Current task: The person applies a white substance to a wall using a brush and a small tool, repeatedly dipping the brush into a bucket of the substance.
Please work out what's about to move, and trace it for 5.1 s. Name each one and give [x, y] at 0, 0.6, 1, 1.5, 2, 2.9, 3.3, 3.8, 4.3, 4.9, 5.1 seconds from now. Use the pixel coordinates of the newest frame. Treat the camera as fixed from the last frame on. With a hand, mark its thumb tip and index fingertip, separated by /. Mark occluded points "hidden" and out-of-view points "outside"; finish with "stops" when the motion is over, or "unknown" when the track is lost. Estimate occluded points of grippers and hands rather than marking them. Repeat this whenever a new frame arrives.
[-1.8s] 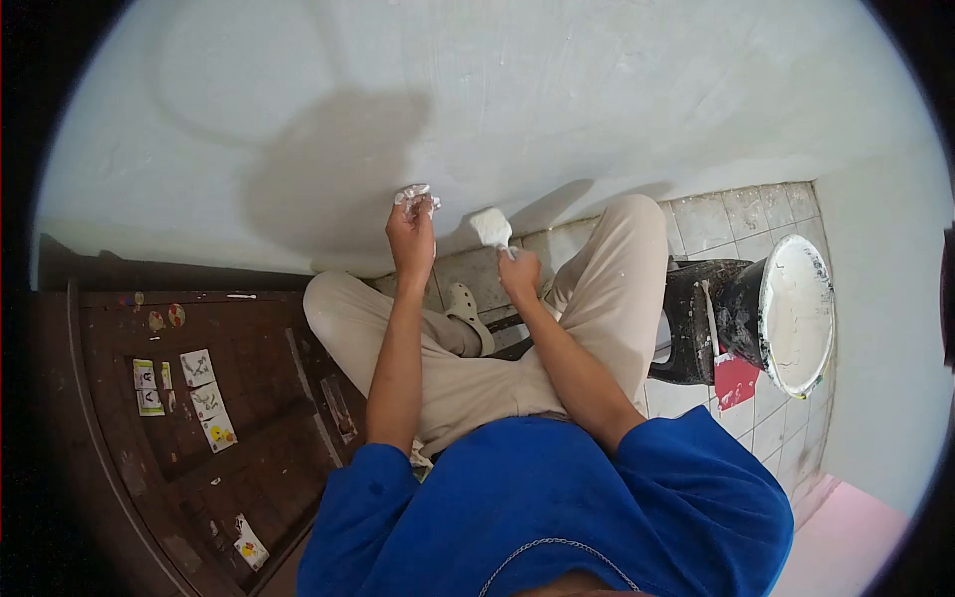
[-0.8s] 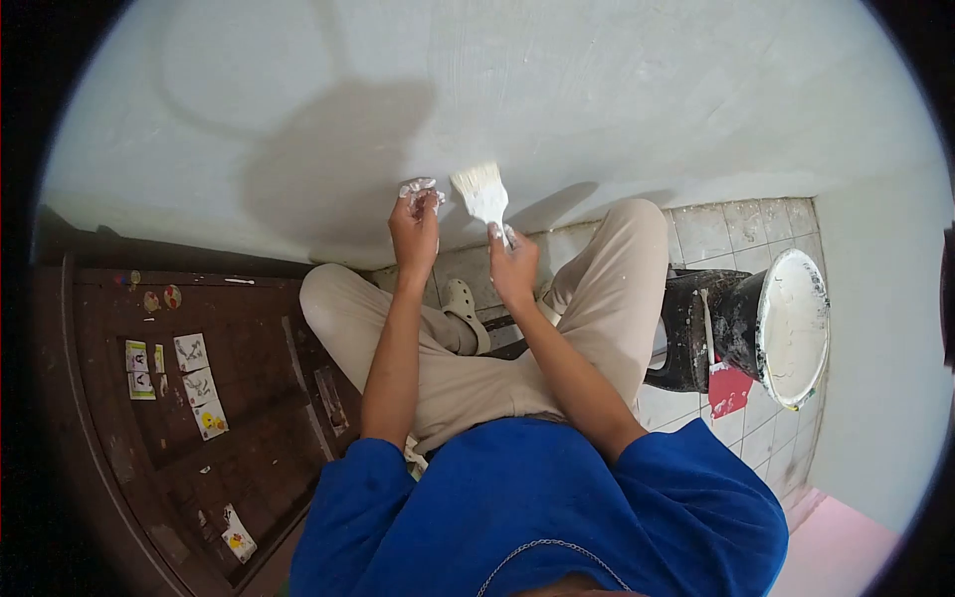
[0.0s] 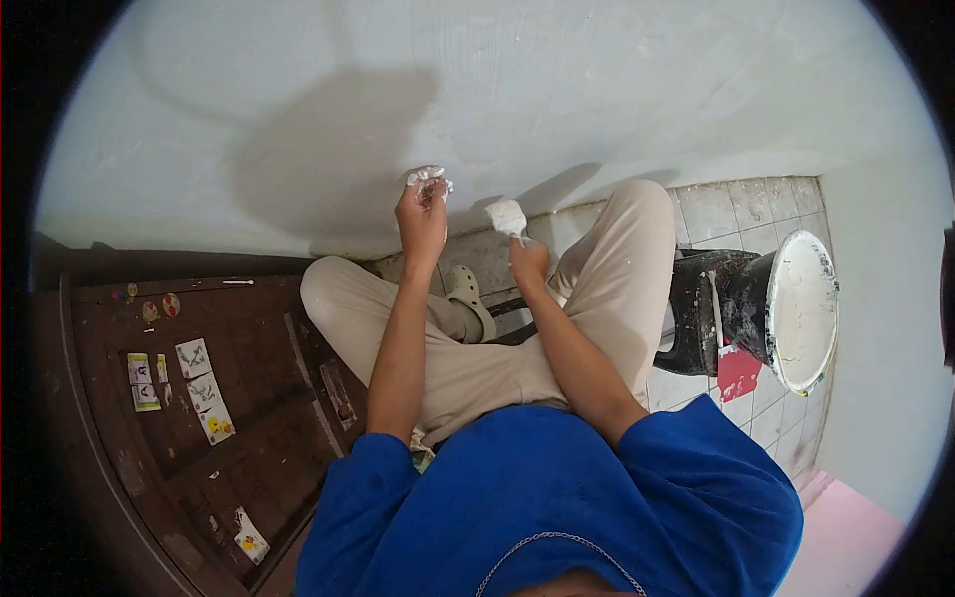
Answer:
white paint-covered brush: [510, 221] [504, 205] [510, 207] [503, 211] [502, 204] [501, 213] [505, 196] [521, 174] [488, 205] [481, 220] [483, 199]
right hand: [510, 233]/[511, 253] [506, 217]/[506, 234] [516, 224]/[518, 243] [507, 226]/[509, 242] [504, 218]/[505, 233] [509, 228]/[512, 246] [509, 209]/[506, 226] [533, 206]/[527, 228] [495, 219]/[497, 236] [488, 235]/[493, 248] [490, 217]/[491, 235]

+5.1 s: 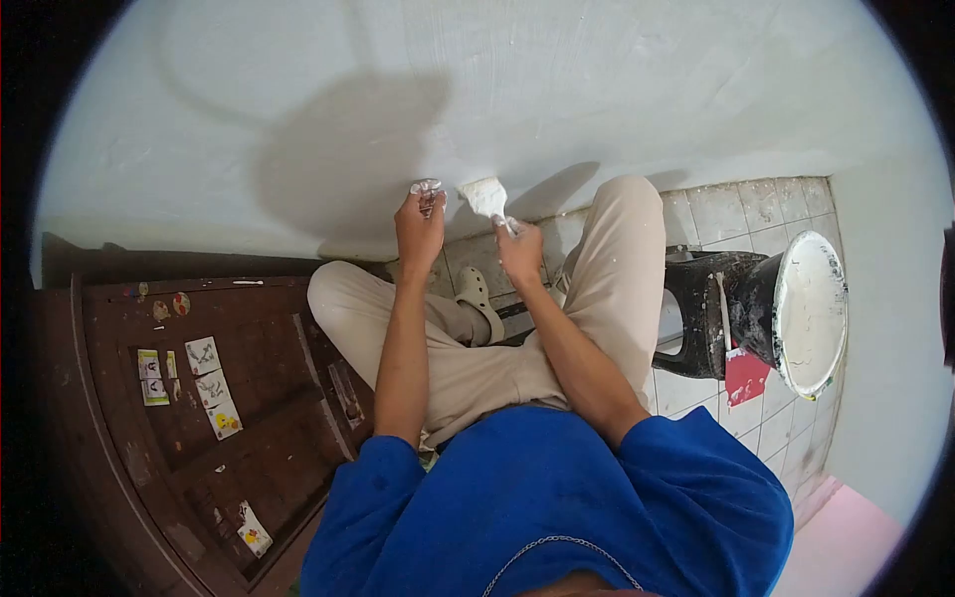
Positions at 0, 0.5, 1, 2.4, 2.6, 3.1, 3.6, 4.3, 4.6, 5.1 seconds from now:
white paint-covered brush: [488, 201] [495, 196] [490, 210] [514, 197] [539, 155] [530, 218] [563, 108] [821, 256] [805, 331] [781, 330]
left hand: [441, 192]/[437, 189] [442, 189]/[437, 185] [445, 190]/[440, 186] [445, 192]/[441, 186] [449, 190]/[444, 187] [456, 190]/[451, 186] [465, 191]/[460, 186] [540, 217]/[539, 210] [697, 235]/[704, 216] [767, 352]/[784, 335]
right hand: [495, 220]/[497, 237] [502, 212]/[502, 233] [499, 228]/[501, 243] [519, 216]/[515, 234] [554, 182]/[545, 204] [536, 228]/[534, 249] [571, 153]/[563, 174] [828, 291]/[817, 304] [812, 347]/[817, 353] [791, 341]/[793, 341]

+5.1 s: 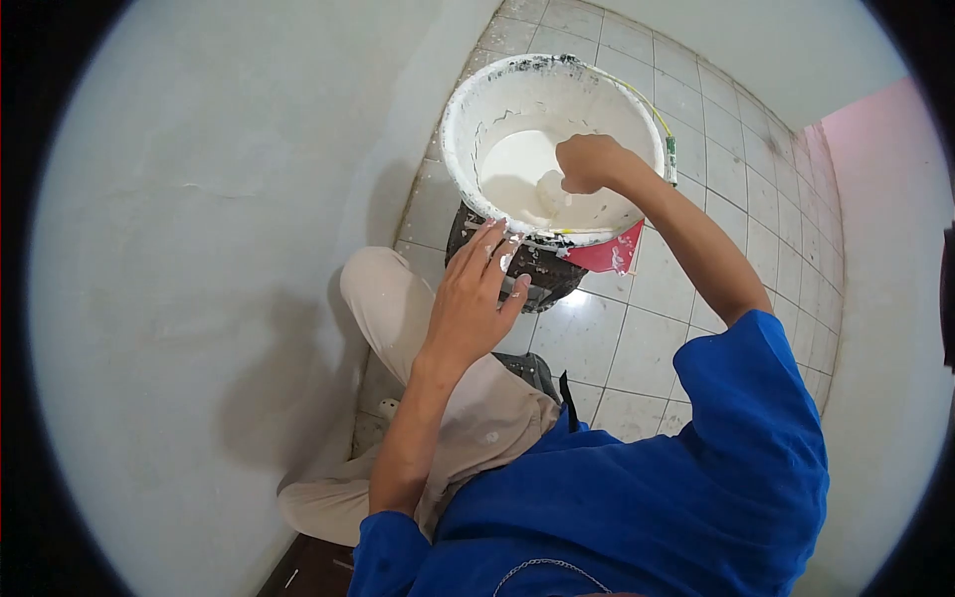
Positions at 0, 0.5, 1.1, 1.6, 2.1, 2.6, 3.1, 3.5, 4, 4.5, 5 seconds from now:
white paint-covered brush: [554, 191] [560, 193] [615, 191] [612, 182] [220, 267] [307, 419] [314, 416] [314, 418] [313, 413] [326, 414] [309, 412]
left hand: [521, 278]/[515, 239] [512, 265]/[508, 234] [513, 270]/[505, 239] [385, 340]/[380, 316] [290, 441]/[290, 430] [312, 446]/[314, 444] [309, 439]/[309, 438] stops
right hand: [575, 185]/[580, 177] [584, 183]/[589, 176] [648, 230]/[656, 214] [640, 216]/[650, 214] [279, 317]/[277, 300] [324, 427]/[339, 434] [326, 422]/[345, 427] [328, 424]/[345, 430] [324, 418]/[339, 424] [336, 417]/[352, 424] [322, 418]/[339, 424]

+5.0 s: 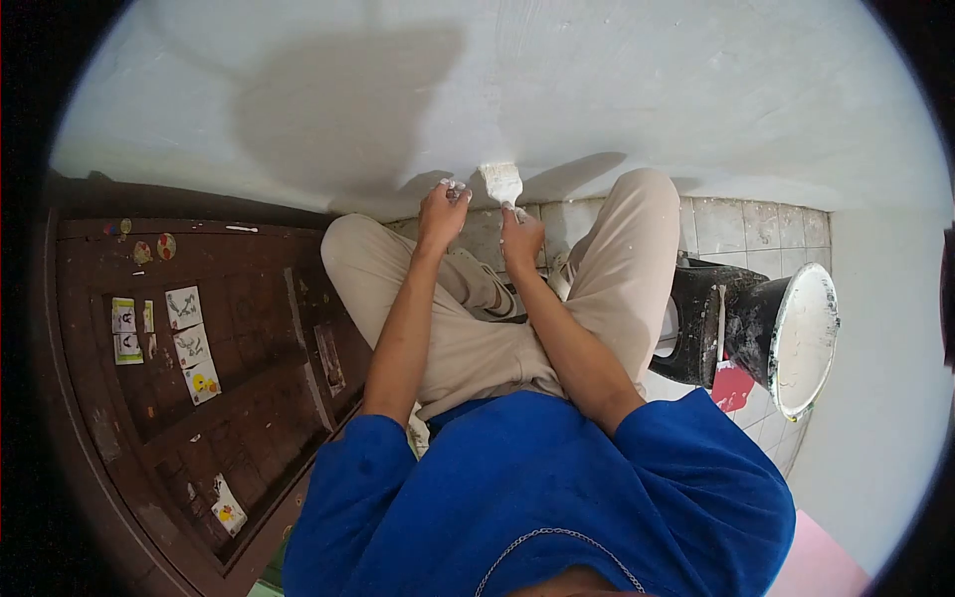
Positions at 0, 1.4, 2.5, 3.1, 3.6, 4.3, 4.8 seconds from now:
white paint-covered brush: [504, 187] [502, 219] [496, 201] [512, 173] [528, 162] [511, 164] [504, 196]
right hand: [506, 205]/[503, 224] [503, 232]/[506, 242] [495, 208]/[498, 219] [518, 193]/[520, 213] [536, 188]/[531, 205] [518, 188]/[515, 212] [512, 211]/[513, 233]

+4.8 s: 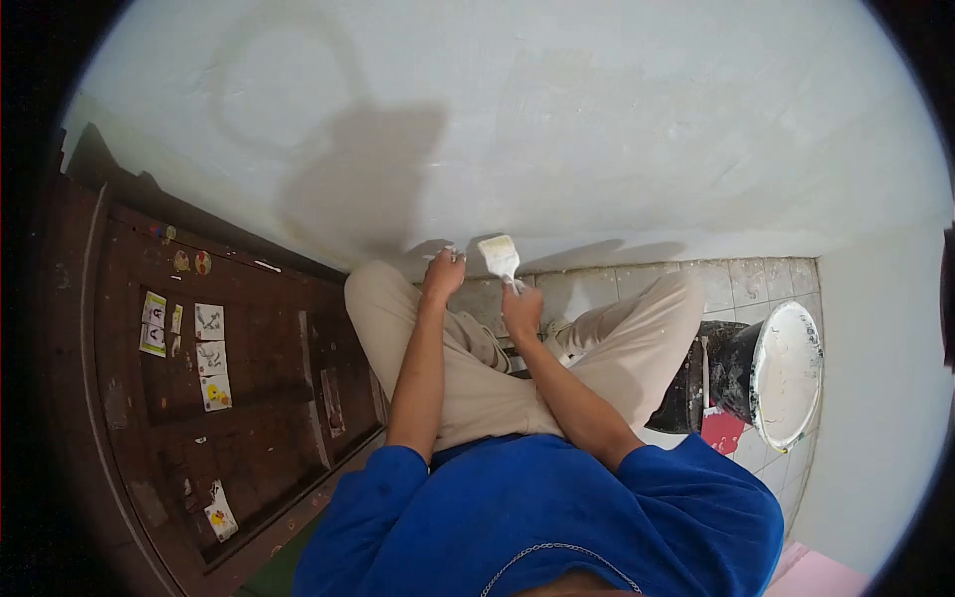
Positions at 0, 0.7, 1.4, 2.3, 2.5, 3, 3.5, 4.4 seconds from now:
white paint-covered brush: [501, 260] [502, 232] [500, 202] [564, 217] [577, 248] [587, 225] [663, 138] [515, 233]
left hand: [461, 255]/[453, 254] [459, 253]/[452, 253] [463, 250]/[456, 249] [490, 258]/[480, 252] [497, 262]/[486, 257] [502, 262]/[493, 260] [499, 262]/[491, 263] [494, 263]/[485, 261]
right hand: [508, 273]/[508, 293] [506, 255]/[500, 269] [511, 235]/[503, 262] [563, 248]/[558, 260] [577, 265]/[566, 277] [585, 251]/[579, 264] [652, 187]/[630, 190] [520, 265]/[526, 267]

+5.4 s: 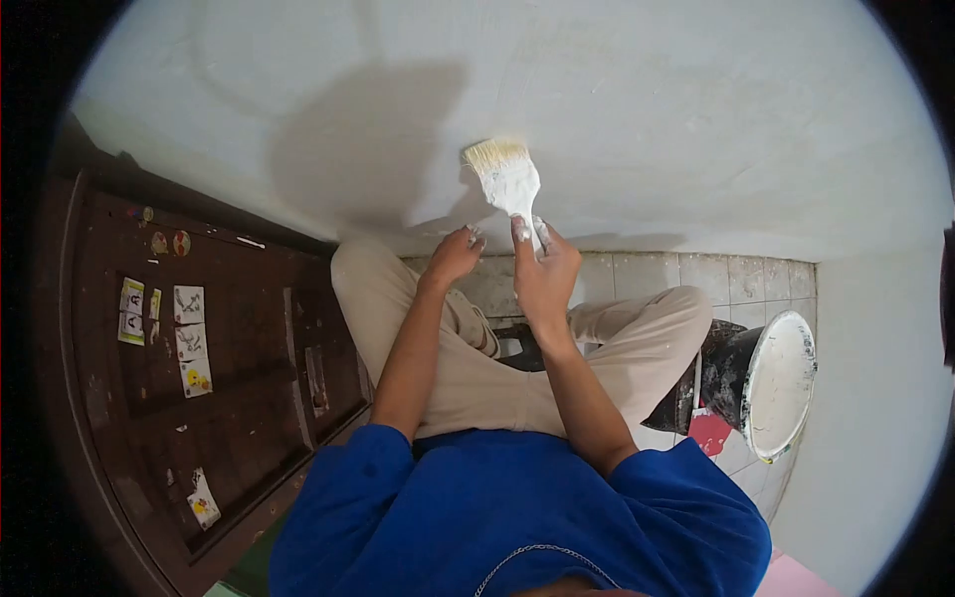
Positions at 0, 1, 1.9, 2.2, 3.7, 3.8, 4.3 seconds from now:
white paint-covered brush: [510, 182] [497, 224] [821, 380] [785, 399] [776, 395] [781, 405] [808, 410]
left hand: [482, 242]/[474, 234] [486, 246]/[477, 240] [602, 259]/[601, 247] [759, 361]/[765, 342] [747, 398]/[755, 368] [745, 397]/[754, 369] [721, 383]/[738, 364]
right hand: [521, 227]/[523, 239] [506, 248]/[510, 256] [814, 404]/[804, 407] [784, 419]/[779, 425] [782, 417]/[780, 418] [784, 429]/[784, 429] [792, 455]/[798, 433]

